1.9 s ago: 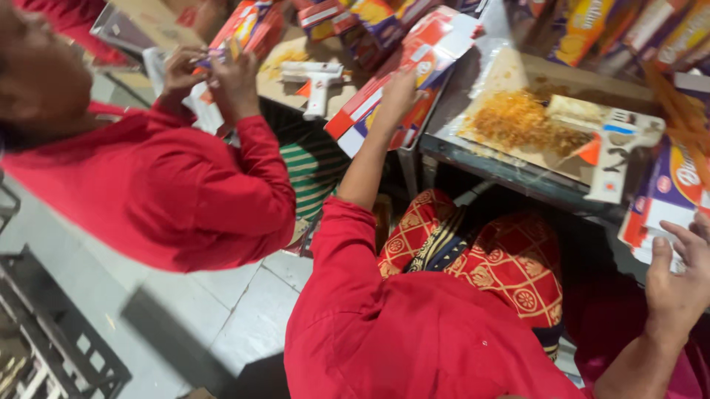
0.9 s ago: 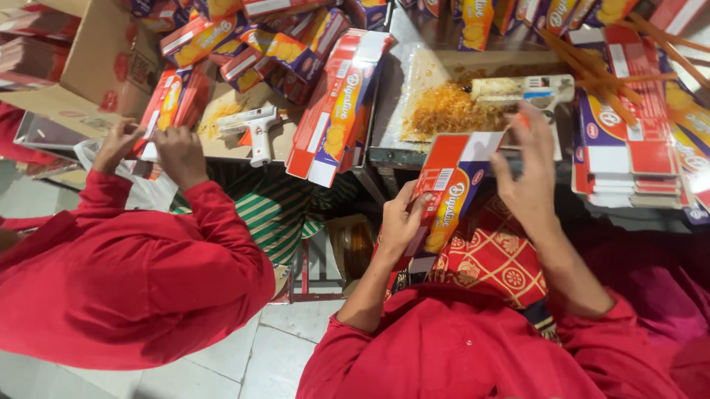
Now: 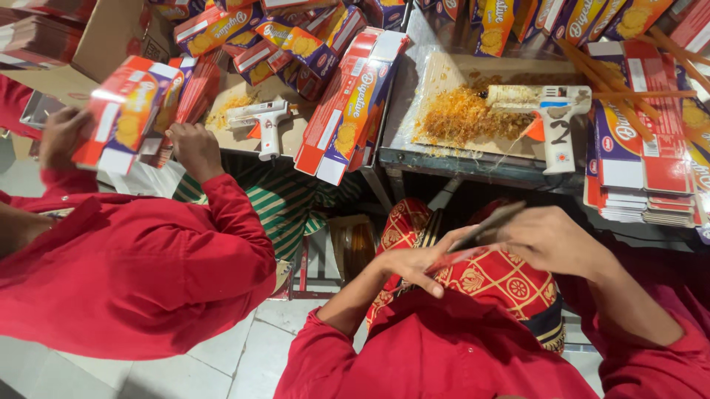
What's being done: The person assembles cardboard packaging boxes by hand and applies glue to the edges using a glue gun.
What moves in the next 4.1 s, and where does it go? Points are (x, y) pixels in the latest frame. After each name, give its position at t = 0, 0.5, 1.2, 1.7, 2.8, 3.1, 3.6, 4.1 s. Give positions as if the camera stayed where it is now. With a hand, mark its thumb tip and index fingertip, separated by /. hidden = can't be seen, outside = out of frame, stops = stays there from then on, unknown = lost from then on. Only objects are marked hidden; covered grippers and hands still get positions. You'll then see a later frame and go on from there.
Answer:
white hot glue gun with orange trigger: (550, 107) (550, 107) (550, 107) (549, 91) (496, 167) (503, 167) (527, 159) (562, 111)
red and purple Digestive carton: (466, 242) (458, 216) (469, 200) (428, 179) (439, 191) (441, 190) (432, 185) (441, 196)
left hand: (444, 295)/(474, 220) (454, 232)/(440, 162) (478, 228)/(462, 188) (444, 190)/(413, 165) (454, 184)/(431, 155) (455, 185)/(431, 155) (450, 185)/(424, 156) (445, 188)/(433, 166)
right hand: (503, 251)/(505, 241) (496, 209)/(492, 202) (485, 190)/(491, 177) (539, 139)/(567, 134) (486, 186)/(476, 176) (493, 183)/(482, 179) (515, 168)/(506, 170) (567, 122)/(575, 123)

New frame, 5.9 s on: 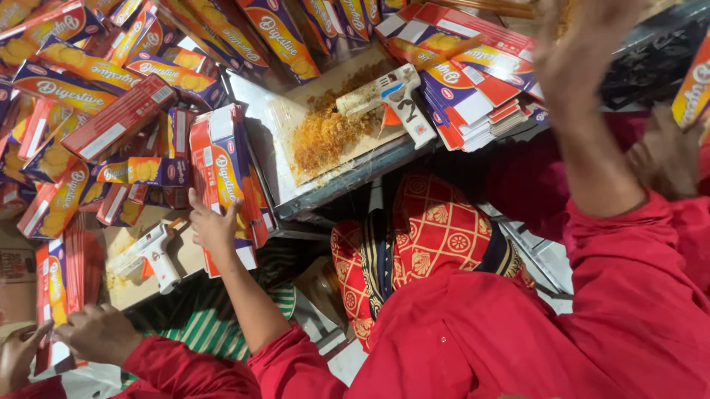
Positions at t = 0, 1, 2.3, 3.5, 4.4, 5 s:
white hot glue gun with orange trigger: (390, 94) (390, 94) (390, 94) (396, 103) (386, 192) (392, 187)
red and purple Digestive carton: (222, 183) (345, 206) (354, 255) (339, 247) (345, 240) (347, 237)
left hand: (243, 201)/(189, 192) (334, 241)/(323, 222) (368, 255)/(330, 213) (361, 234)/(322, 226) (369, 230)/(333, 216) (372, 229)/(337, 217)
right hand: (531, 21)/outside (362, 157)/(354, 119) (384, 226)/(368, 226) (409, 131)/(423, 109) (395, 221)/(383, 210) (396, 215)/(389, 215)

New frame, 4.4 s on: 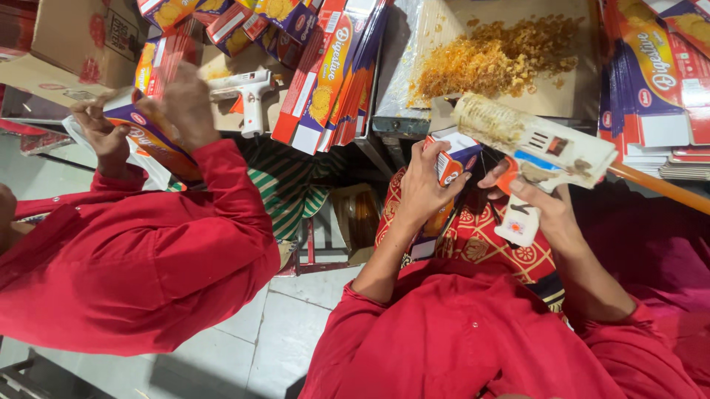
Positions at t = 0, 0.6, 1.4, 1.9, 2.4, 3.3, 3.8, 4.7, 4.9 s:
white hot glue gun with orange trigger: (536, 146) (540, 145) (570, 60) (570, 67) stops
red and purple Digestive carton: (325, 70) (325, 70) (325, 70) (325, 70) (325, 70) (333, 54) (370, 85) (448, 183) (460, 188)
left hand: (467, 176)/(442, 142) (471, 177)/(446, 145) (448, 170)/(436, 144) (454, 176)/(433, 154) (455, 176)/(435, 151) (333, 88)/(284, 58) (332, 105)/(329, 97) (439, 180)/(442, 164) (452, 197)/(454, 165)
right hand: (515, 181)/(503, 164) (516, 177)/(505, 173) (588, 55)/(581, 75) (467, 180)/(465, 129) (471, 180)/(460, 162) unknown

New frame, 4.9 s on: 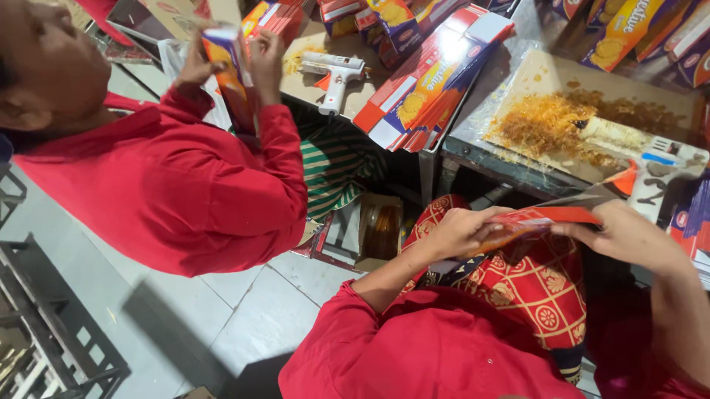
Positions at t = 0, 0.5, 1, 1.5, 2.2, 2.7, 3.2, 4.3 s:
white hot glue gun with orange trigger: (649, 157) (649, 157) (649, 157) (649, 157) (642, 165) (586, 205) (595, 202) (667, 134)
red and purple Digestive carton: (521, 225) (512, 228) (542, 224) (550, 217) (505, 202) (507, 206) (514, 201) (512, 214)
left hand: (500, 234)/(512, 205) (498, 238)/(509, 195) (535, 244)/(530, 198) (539, 251)/(530, 205) (512, 210)/(494, 173) (519, 209)/(504, 172) (520, 212)/(505, 174) (518, 213)/(507, 185)
right hand: (565, 232)/(562, 220) (571, 249)/(559, 232) (591, 216)/(604, 192) (556, 211)/(576, 194) (664, 169)/(619, 159) (562, 227)/(551, 209) (563, 224)/(552, 215) (525, 220)/(538, 187)

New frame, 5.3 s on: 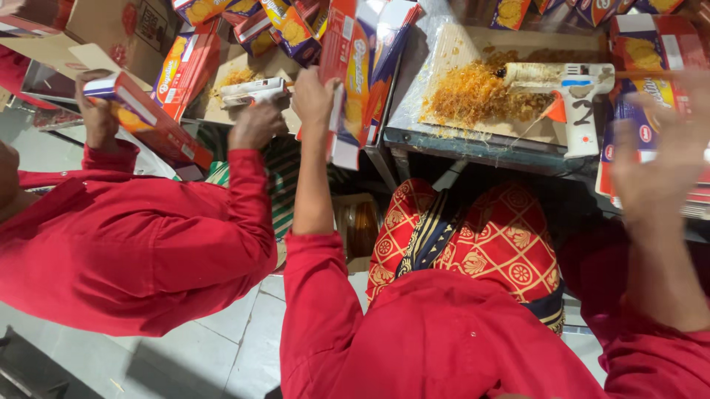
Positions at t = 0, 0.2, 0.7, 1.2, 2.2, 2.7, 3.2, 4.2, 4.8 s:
white hot glue gun with orange trigger: (570, 85) (570, 85) (570, 85) (570, 85) (570, 85) (555, 76) (546, 70) (497, 171) (536, 150)
red and purple Digestive carton: (361, 78) (399, 93) (461, 156) (475, 200) (475, 177) (442, 176) (432, 163) (440, 177) (441, 172)
left hand: (344, 83)/(320, 66) (374, 130)/(360, 100) (426, 185)/(427, 159) (451, 249)/(462, 174) (483, 206)/(458, 161) (469, 193)/(450, 156) (455, 176)/(428, 144) (463, 182)/(441, 150) (460, 178)/(433, 146)
right hand: (603, 140)/(623, 117) (537, 120)/(553, 89) (507, 129)/(516, 108) (513, 220)/(501, 204) (491, 158)/(479, 154) unknown

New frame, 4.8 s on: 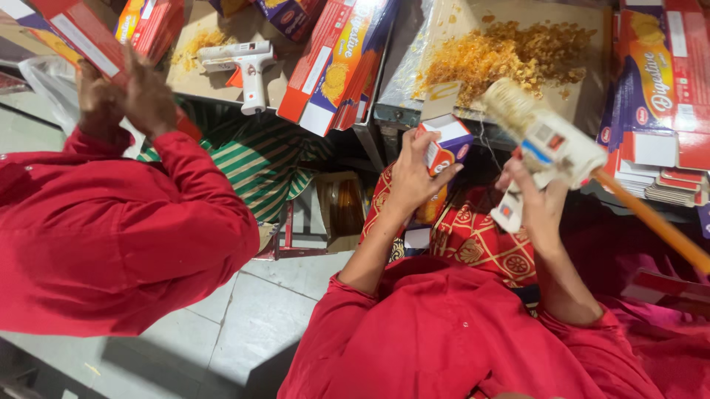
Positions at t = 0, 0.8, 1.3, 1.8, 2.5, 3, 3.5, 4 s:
white hot glue gun with orange trigger: (543, 140) (563, 69) stops
red and purple Digestive carton: (440, 161) (451, 168) (471, 170) hidden hidden hidden hidden hidden
red and purple Digestive carton: (336, 58) (336, 58) (336, 58) (342, 38) (480, 128) (501, 165) (473, 215) (462, 188)
left hand: (459, 167)/(432, 132) (456, 166)/(443, 143) (477, 168)/(471, 135) (331, 55)/(294, 33) (425, 165)/(432, 138) (437, 190)/(445, 166) (446, 252)/(473, 183) (474, 199)/(441, 134)
right hand: (515, 162)/(515, 156) (475, 169)/(490, 104) (479, 177)/(497, 135) outside (578, 98)/(624, 50) (533, 162)/(528, 140) (536, 245)/(539, 226) (486, 175)/(487, 164)

